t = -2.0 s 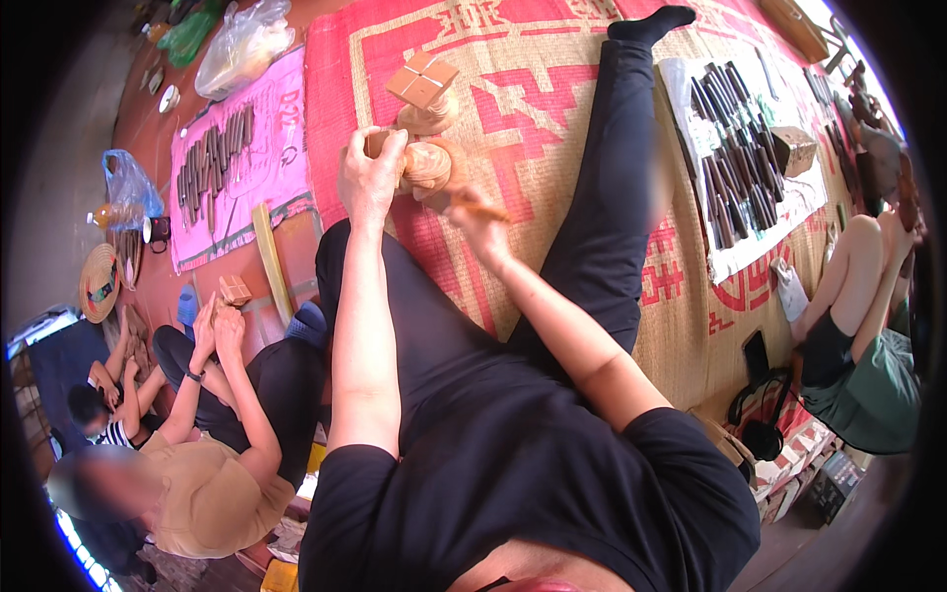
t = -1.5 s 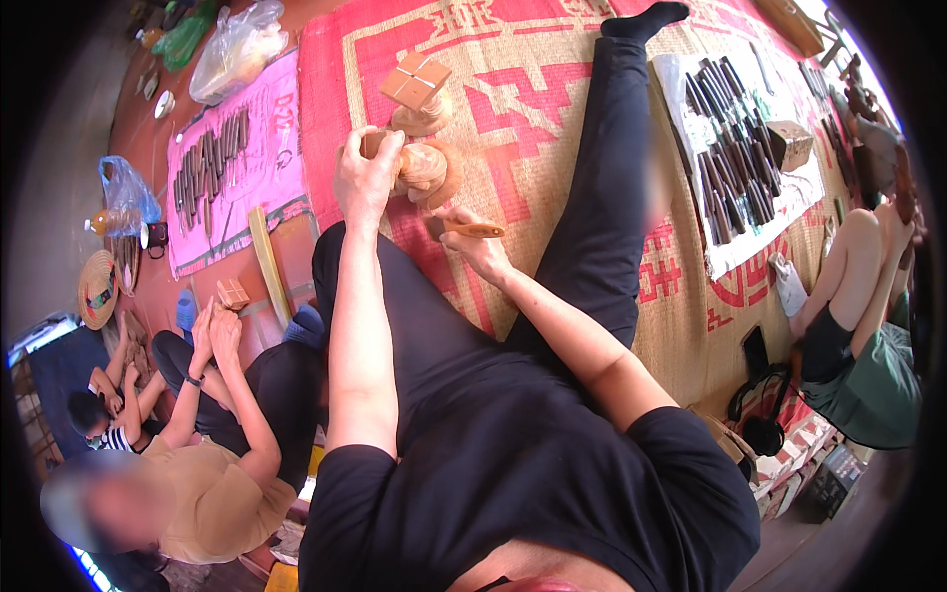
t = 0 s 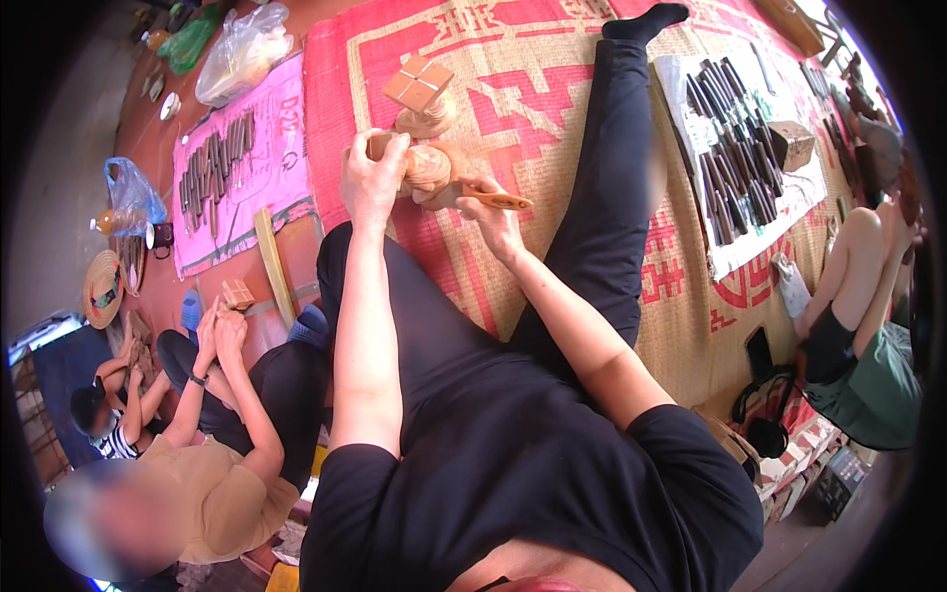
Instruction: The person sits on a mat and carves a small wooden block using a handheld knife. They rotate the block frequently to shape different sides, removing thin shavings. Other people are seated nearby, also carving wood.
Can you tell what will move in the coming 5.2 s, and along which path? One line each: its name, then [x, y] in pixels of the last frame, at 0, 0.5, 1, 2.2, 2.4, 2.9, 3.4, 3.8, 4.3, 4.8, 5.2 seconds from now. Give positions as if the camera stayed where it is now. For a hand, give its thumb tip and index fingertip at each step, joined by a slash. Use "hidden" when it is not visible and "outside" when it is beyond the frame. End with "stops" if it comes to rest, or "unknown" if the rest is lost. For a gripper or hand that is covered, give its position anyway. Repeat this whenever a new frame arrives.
wooden-handled brush: [487, 197] [448, 229] [448, 239] [478, 224] [474, 207] [450, 230] [468, 232] [511, 182] [477, 193] [468, 233] [501, 168]
right hand: [460, 202]/[461, 181] [437, 229]/[438, 209] [433, 239]/[433, 218] [454, 230]/[452, 211] [454, 205]/[460, 186] [438, 236]/[432, 215] [457, 228]/[450, 211] [484, 190]/[479, 170] [463, 204]/[459, 184] [455, 234]/[448, 217] [478, 168]/[479, 148]

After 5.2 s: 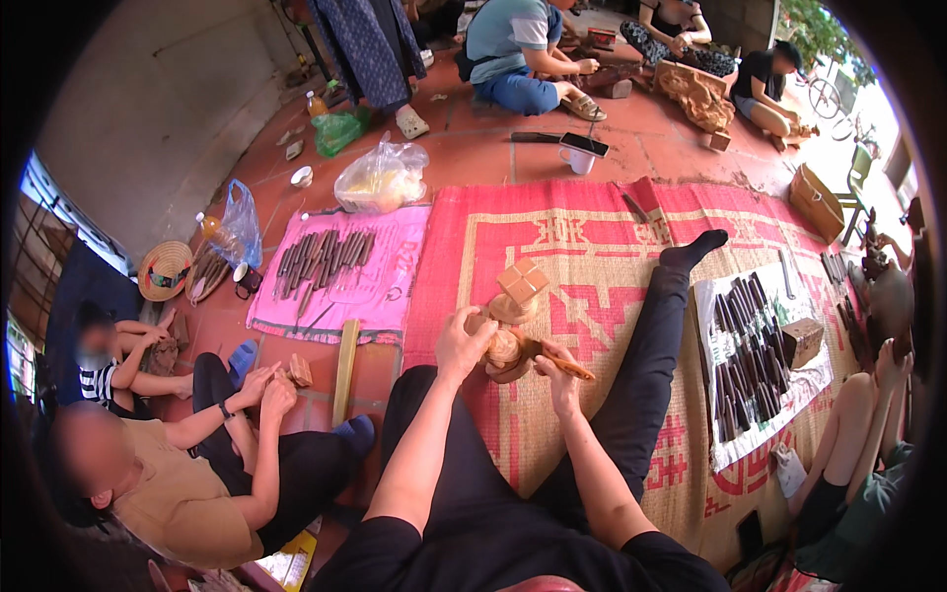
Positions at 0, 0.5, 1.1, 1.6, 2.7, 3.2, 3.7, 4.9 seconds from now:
carved wooden figurine: [502, 346] [503, 349] [509, 356] [510, 360] [514, 368] [522, 369] [517, 375] [522, 384]
left hand: [494, 325]/[476, 312] [492, 329]/[477, 313] [506, 348]/[493, 325] [508, 356]/[494, 332] [519, 375]/[509, 348] [524, 380]/[515, 352] [526, 389]/[521, 358] [529, 403]/[527, 371]

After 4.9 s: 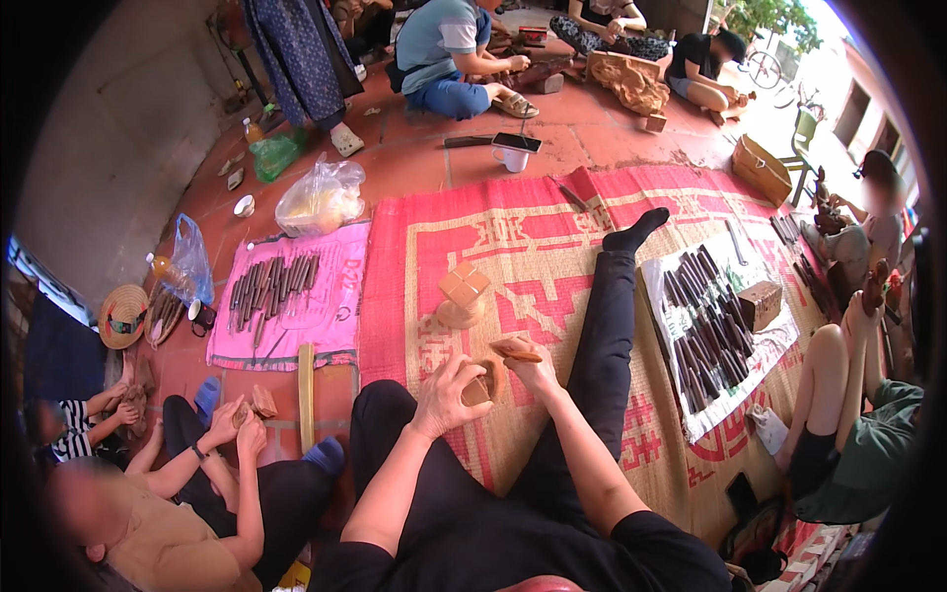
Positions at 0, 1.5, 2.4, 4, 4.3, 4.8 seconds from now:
carved wooden figurine: [478, 385] [487, 388] [483, 386] [463, 370] stops
wooden-handled brush: [513, 352] [515, 351] [534, 355] [522, 362] [535, 360] [514, 350]
left hand: [488, 402]/[481, 372] [496, 408]/[493, 377] [495, 404]/[491, 374] [464, 377]/[451, 354] [448, 371]/[436, 347] [445, 370]/[431, 346]
right hand: [502, 361]/[494, 346] [499, 363]/[496, 347] [517, 363]/[516, 348] [504, 372]/[502, 355] [513, 363]/[514, 345] [500, 357]/[498, 339]

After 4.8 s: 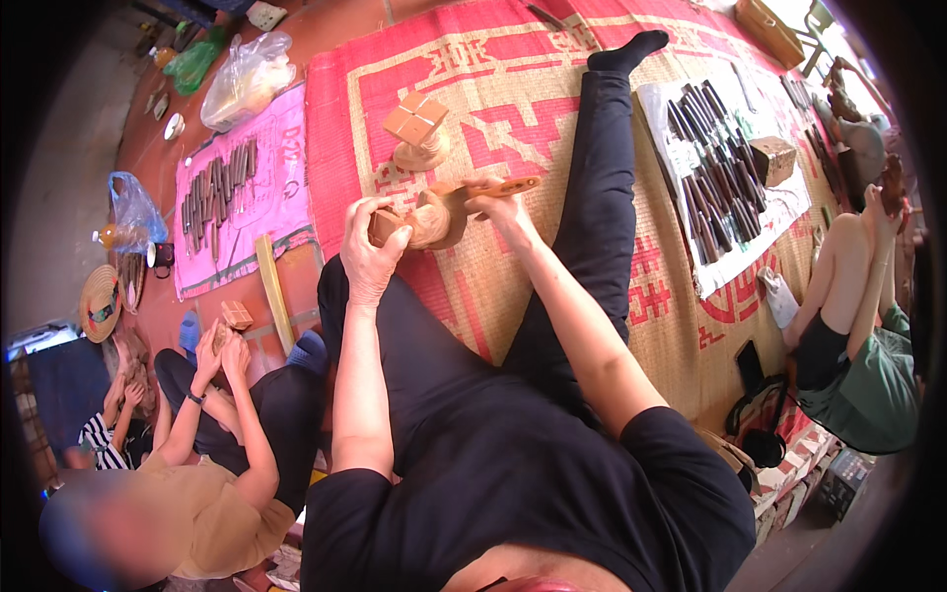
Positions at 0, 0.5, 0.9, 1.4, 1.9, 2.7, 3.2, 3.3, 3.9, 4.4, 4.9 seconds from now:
carved wooden figurine: [423, 222] [427, 224] [423, 225] [430, 224] [419, 224] [428, 219] [417, 216] [421, 213] [409, 209] stops
wooden-handled brush: [491, 189] [505, 171] [493, 176] [503, 184] [491, 188] [516, 202] [495, 212] [505, 213] [477, 221] [511, 209] [487, 205]
left hand: [407, 228]/[386, 202] [415, 236]/[396, 208] [414, 238]/[393, 209] [417, 236]/[397, 207] [411, 235]/[389, 209] [415, 225]/[394, 200] [401, 214]/[377, 196] [400, 211]/[377, 194] [386, 203]/[365, 193] stops
right hand: [475, 200]/[470, 178] [483, 180]/[480, 162] [473, 188]/[465, 168] [485, 191]/[483, 171] [472, 202]/[467, 181] [494, 210]/[495, 188] [472, 218]/[470, 197] [480, 220]/[480, 198] [463, 228]/[459, 211] [481, 213]/[482, 197] [468, 214]/[468, 195]

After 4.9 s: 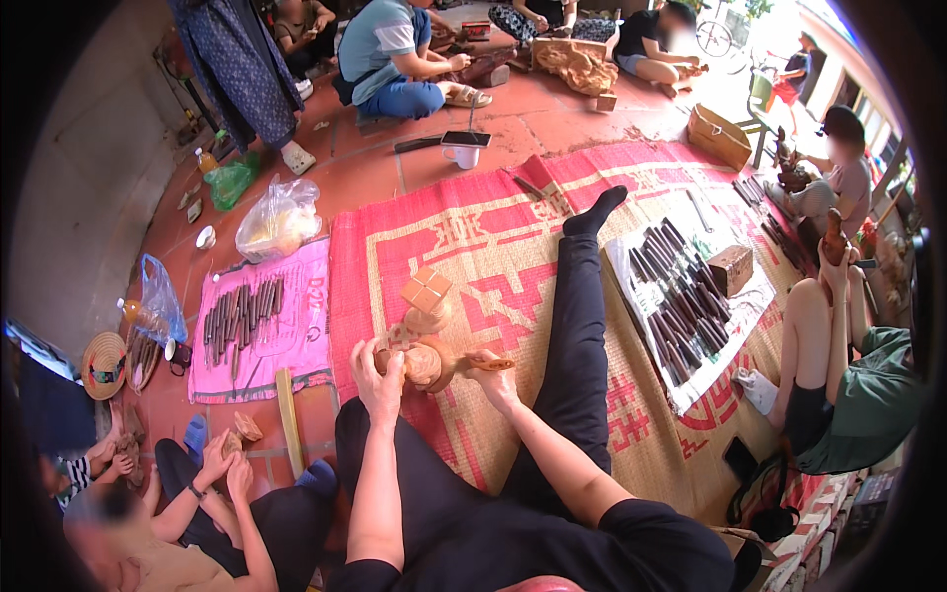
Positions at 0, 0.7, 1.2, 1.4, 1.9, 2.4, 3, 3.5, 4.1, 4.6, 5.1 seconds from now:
carved wooden figurine: [419, 363] [437, 366] [450, 371] [445, 374] [454, 373] [438, 373] [440, 373] [441, 368] [449, 368] [424, 363] [422, 358]
wooden-handled brush: [484, 364] [502, 369] [521, 369] [520, 373] [519, 373] [526, 369] [513, 357] [497, 350] [486, 396] [484, 377] [457, 369]
left hand: [398, 356]/[379, 344] [430, 389]/[435, 330] [443, 357]/[416, 316] [440, 357]/[406, 326] [464, 372]/[445, 332] [435, 353]/[404, 337] [432, 349]/[404, 334] [439, 339]/[411, 319] [452, 338]/[427, 323] [411, 329]/[393, 333] [408, 327]/[389, 330]
right hand: [467, 371]/[467, 355] [484, 377]/[485, 360] [503, 373]/[504, 355] [502, 377]/[502, 360] [500, 370]/[500, 360] [510, 364]/[508, 356] [493, 361]/[494, 350] [476, 347]/[477, 338] [470, 393]/[472, 386] [461, 377]/[461, 364] [438, 366]/[437, 351]

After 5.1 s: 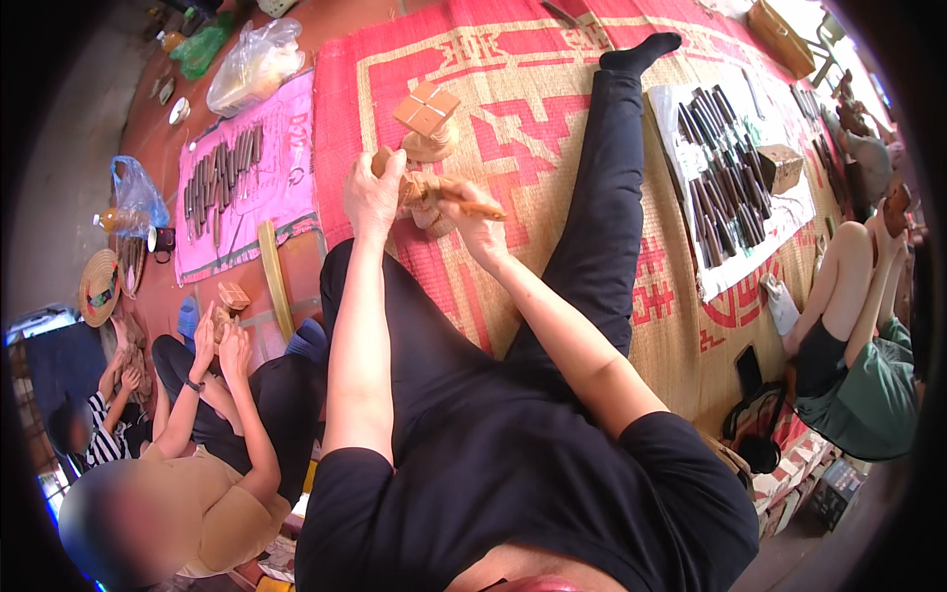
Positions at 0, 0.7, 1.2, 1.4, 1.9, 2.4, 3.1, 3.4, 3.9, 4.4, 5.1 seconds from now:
wooden-handled brush: [463, 204] [441, 216] [456, 204] [472, 202] [458, 189] [446, 217] [447, 200] [416, 232] [427, 239] [424, 241] [446, 205]
right hand: [439, 200]/[438, 182] [423, 221]/[421, 208] [441, 206]/[440, 193] [453, 205]/[452, 192] [431, 188]/[436, 167] [417, 214]/[425, 206] [419, 199]/[424, 187] [403, 234]/[399, 219] [414, 232]/[404, 220] [412, 245]/[405, 233] [419, 216]/[417, 198]

